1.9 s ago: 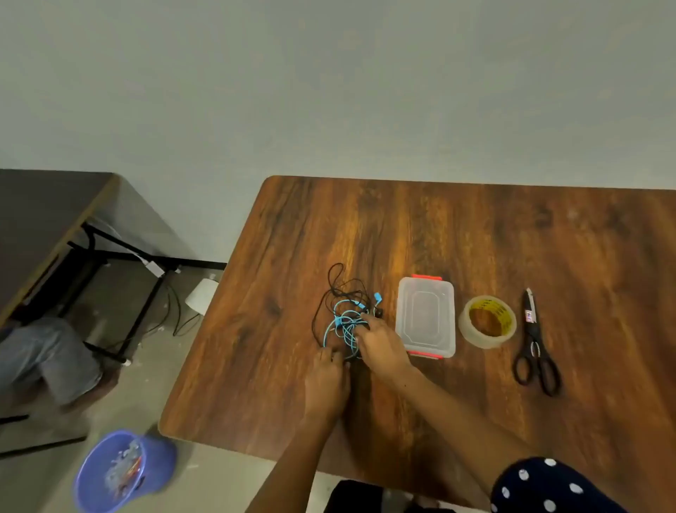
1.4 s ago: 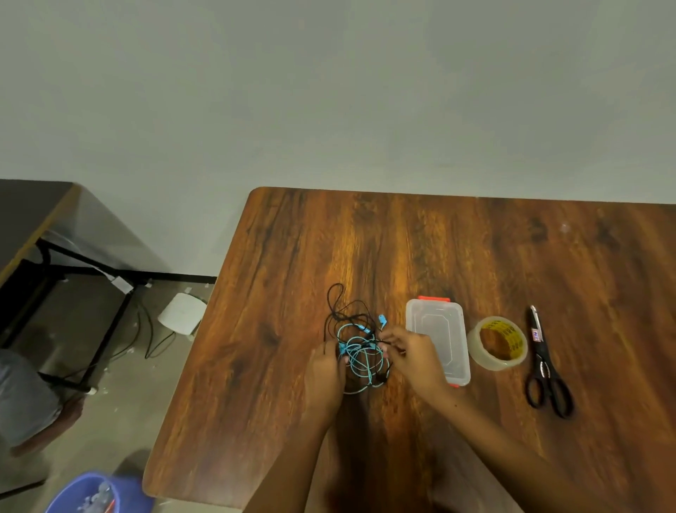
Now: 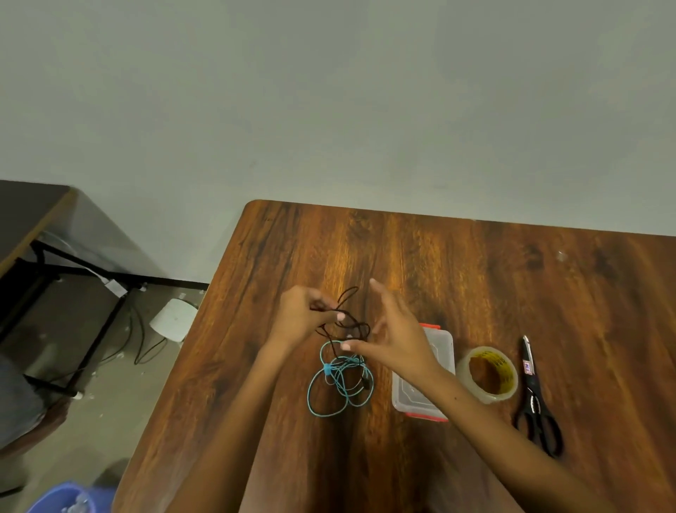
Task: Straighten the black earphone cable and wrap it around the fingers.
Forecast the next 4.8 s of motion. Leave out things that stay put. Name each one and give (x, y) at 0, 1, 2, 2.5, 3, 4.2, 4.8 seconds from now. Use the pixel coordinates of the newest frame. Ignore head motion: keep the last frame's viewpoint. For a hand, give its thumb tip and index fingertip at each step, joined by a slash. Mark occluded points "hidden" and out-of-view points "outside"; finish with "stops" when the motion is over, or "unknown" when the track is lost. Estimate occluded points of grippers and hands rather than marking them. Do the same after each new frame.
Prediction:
black wired earphones: (343, 320) (365, 262) (395, 346) (401, 344) (394, 392) (391, 437) (384, 445)
blue wired earphones: (341, 381) (341, 381) (342, 368) (331, 335) stops
left hand: (342, 317)/(336, 308) (358, 319)/(357, 316) (351, 379)/(352, 349) (342, 364)/(350, 346) (335, 378)/(355, 363) (364, 421)/(364, 416) (365, 436)/(367, 410)
right hand: (342, 345)/(369, 281) (370, 259)/(367, 249) (393, 331)/(386, 336) (397, 331)/(390, 333) (388, 378)/(380, 374) (398, 450)/(402, 404) (396, 413)/(394, 420)

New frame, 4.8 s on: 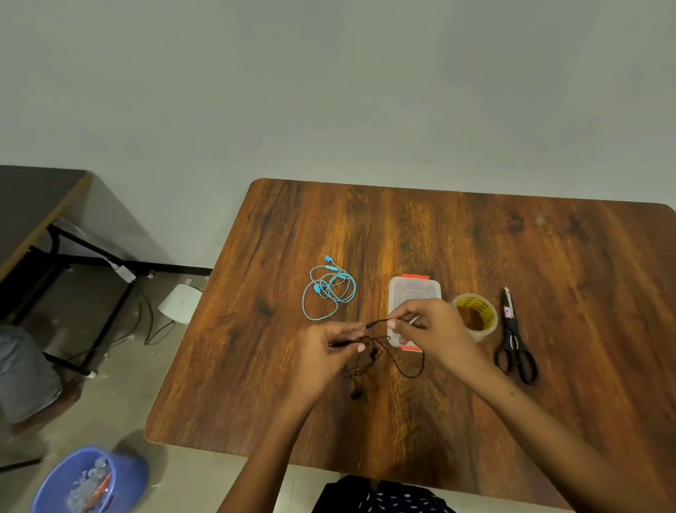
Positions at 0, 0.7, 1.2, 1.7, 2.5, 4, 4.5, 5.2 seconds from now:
black wired earphones: (378, 347) (367, 374) (372, 379) (372, 381) (384, 377) (381, 360) (384, 361) (392, 364)
left hand: (363, 346)/(364, 323) (342, 323)/(349, 318) (322, 331)/(330, 311) (368, 329)/(375, 307) (386, 342)/(393, 313) (332, 316)/(337, 288) (376, 313)/(388, 313) (415, 314)/(426, 300)
right hand: (388, 322)/(386, 323) (401, 335)/(399, 336) (420, 333)/(419, 335) (386, 328)/(385, 329) (390, 330)/(393, 333) (444, 332)/(443, 335) (428, 328)/(426, 328) (415, 314)/(413, 318)

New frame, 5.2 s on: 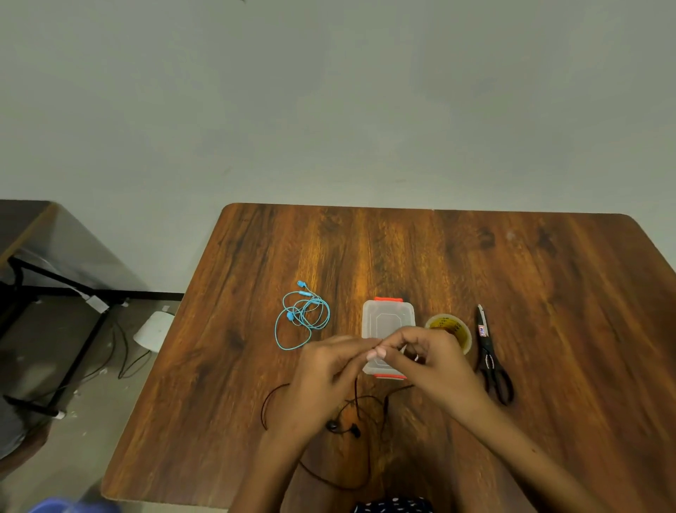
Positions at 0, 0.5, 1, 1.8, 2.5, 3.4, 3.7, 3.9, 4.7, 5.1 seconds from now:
black wired earphones: (354, 407) (358, 399) (369, 405) (363, 393) (357, 399) (355, 369) (339, 370) (334, 373) (328, 380) (326, 383)
left hand: (375, 352)/(387, 336) (329, 335)/(335, 330) (352, 343)/(357, 317) (345, 343)/(350, 351) (372, 358)/(376, 351) (367, 310)/(370, 320) (351, 300)/(358, 308) (353, 307)/(362, 315) (330, 327)/(335, 334) (315, 328)/(326, 326)
right hand: (378, 351)/(375, 355) (427, 359)/(425, 362) (406, 358)/(406, 360) (411, 368)/(399, 355) (387, 370)/(385, 359) (405, 352)/(392, 332) (412, 370)/(403, 366) (396, 372)/(395, 341) (411, 354)/(407, 368) (418, 356)/(412, 367)

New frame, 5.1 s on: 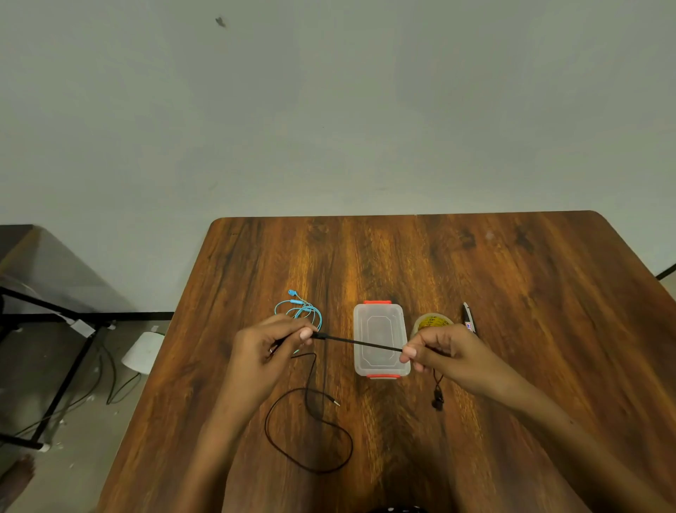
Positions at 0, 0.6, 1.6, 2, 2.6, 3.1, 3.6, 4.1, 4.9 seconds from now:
black wired earphones: (320, 381) (347, 399) (340, 386) (355, 406) (342, 391) (336, 408) (346, 431) (346, 437) (367, 409)
left hand: (306, 329)/(317, 327) (373, 342)/(379, 359) (335, 338)/(332, 357) (373, 342)/(380, 344) (346, 340)/(343, 363) (338, 364)/(340, 367) (314, 390)/(316, 384) (303, 389)/(302, 377) (344, 353)/(342, 346)
right hand: (406, 349)/(400, 360) (373, 352)/(371, 361) (409, 345)/(403, 365) (386, 345)/(387, 365) (408, 361)/(401, 368) (397, 379)/(394, 380) (389, 384)/(383, 379) (394, 399)/(388, 394) (330, 392)/(342, 360)

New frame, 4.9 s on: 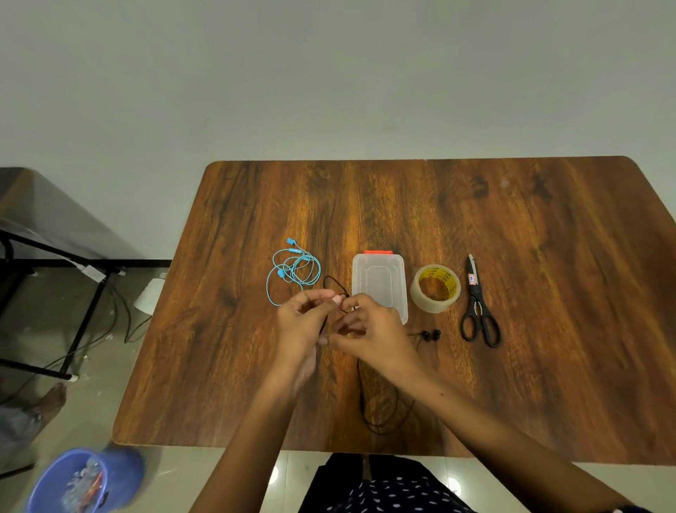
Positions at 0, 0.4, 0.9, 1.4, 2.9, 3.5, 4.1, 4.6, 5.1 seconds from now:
black wired earphones: (359, 354) (363, 348) (368, 341) (370, 333) (362, 345) (348, 325) (356, 336) (349, 343) (336, 305)
left hand: (338, 300)/(336, 294) (342, 293)/(351, 279) (361, 305)/(372, 305) (359, 312)/(356, 267) (356, 369)/(385, 317) (350, 314)/(334, 265) (355, 356)/(373, 311) (354, 357)/(375, 306) (343, 306)/(327, 264)
right hand: (322, 338)/(336, 308) (359, 302)/(351, 293) (369, 278)/(349, 278) (362, 281)/(357, 283) (366, 301)/(362, 296) (347, 331)/(343, 341) (360, 308)/(357, 307) (359, 303)/(351, 304) (339, 328)/(346, 346)

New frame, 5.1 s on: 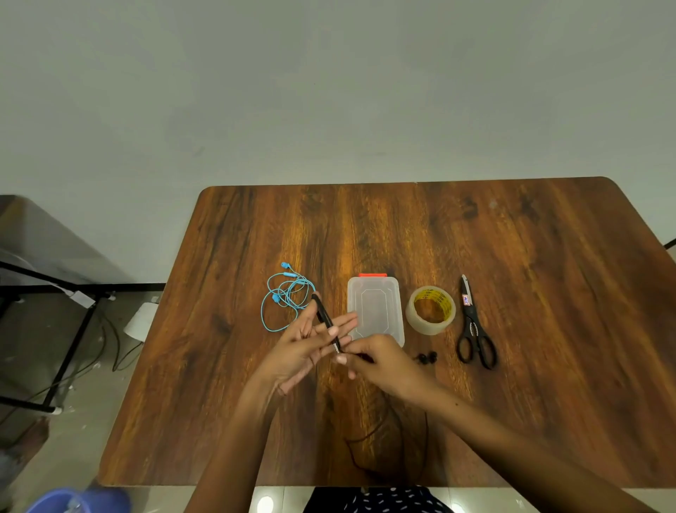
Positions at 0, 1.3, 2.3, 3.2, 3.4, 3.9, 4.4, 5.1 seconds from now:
black wired earphones: (333, 333) (347, 350) (344, 370) (347, 371) (341, 350) (330, 334) (358, 369) (355, 350)
left hand: (339, 334)/(323, 290) (358, 366)/(359, 316) (354, 390)/(361, 346) (354, 387)/(364, 338) (349, 361)/(352, 318) (338, 343)/(328, 306) (365, 392)/(377, 343) (365, 365)/(369, 325)
right hand: (335, 356)/(343, 375) (358, 352)/(346, 350) (354, 365)/(351, 364) (364, 329)/(361, 321) (360, 343)/(351, 339) (346, 361)/(352, 373) (373, 341)/(365, 339) (366, 339)/(355, 335)

